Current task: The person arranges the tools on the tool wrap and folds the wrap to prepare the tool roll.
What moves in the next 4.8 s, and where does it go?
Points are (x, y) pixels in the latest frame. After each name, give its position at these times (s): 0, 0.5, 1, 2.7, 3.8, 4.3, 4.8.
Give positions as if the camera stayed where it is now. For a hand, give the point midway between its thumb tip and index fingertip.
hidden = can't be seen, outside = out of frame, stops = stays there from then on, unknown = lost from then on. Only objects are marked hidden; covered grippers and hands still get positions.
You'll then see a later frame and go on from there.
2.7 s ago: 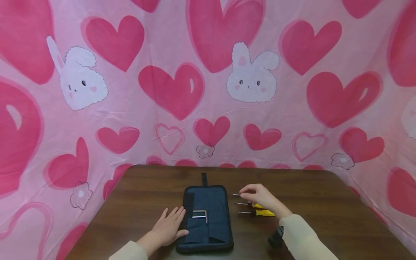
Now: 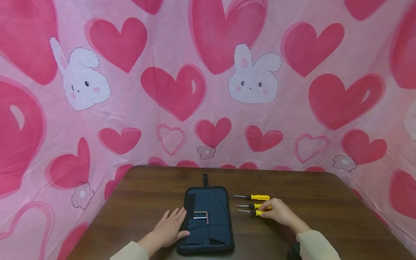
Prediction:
yellow-handled screwdriver: (256, 212) (251, 206) (240, 199) (217, 207) (213, 206) (212, 205) (207, 208)
right hand: (260, 217) (254, 209) (243, 202) (219, 209) (214, 209) (213, 208) (209, 211)

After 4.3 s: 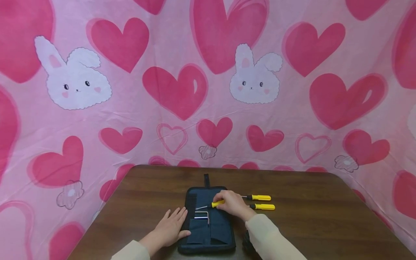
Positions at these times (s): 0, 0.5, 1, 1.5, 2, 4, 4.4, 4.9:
yellow-handled screwdriver: (213, 205) (208, 208) stops
right hand: (213, 208) (210, 211) (208, 211) (209, 211) (220, 202) (263, 209) (264, 210) (258, 203)

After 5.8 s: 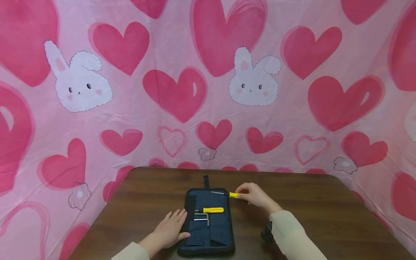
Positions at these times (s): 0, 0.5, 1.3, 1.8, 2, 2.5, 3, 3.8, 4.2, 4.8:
yellow-handled screwdriver: (230, 195) (220, 199) (215, 204) (214, 204) (213, 205) (208, 206) stops
right hand: (236, 197) (226, 201) (220, 206) (219, 206) (218, 206) (213, 208) (211, 207) (209, 207) (211, 206) (220, 199)

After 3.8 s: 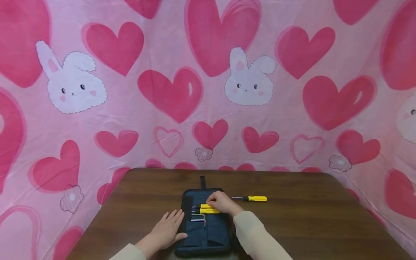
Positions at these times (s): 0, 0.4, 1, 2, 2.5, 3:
right hand: (206, 207) (208, 206) (216, 199) (238, 188) (247, 188) (254, 193)

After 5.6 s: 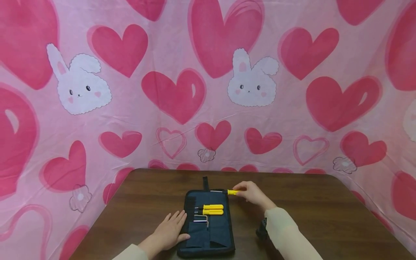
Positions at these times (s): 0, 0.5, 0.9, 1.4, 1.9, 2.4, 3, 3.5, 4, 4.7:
yellow-handled screwdriver: (228, 192) (218, 197) (215, 200) (213, 200) (212, 201) (208, 202) (205, 202) stops
right hand: (235, 193) (224, 198) (221, 200) (219, 201) (217, 202) (213, 203) (209, 204) stops

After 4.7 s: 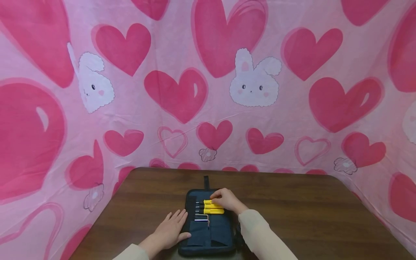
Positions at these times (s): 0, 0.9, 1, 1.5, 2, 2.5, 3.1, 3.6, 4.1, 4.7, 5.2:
dark blue fabric tool wrap: (207, 222) (207, 222) (207, 222) (207, 222) (207, 221) (207, 219) (208, 215) stops
right hand: (211, 202) (221, 204) (222, 207) (223, 228) (225, 243) (227, 243) (228, 227) (226, 213) (226, 211) (224, 211) (225, 221)

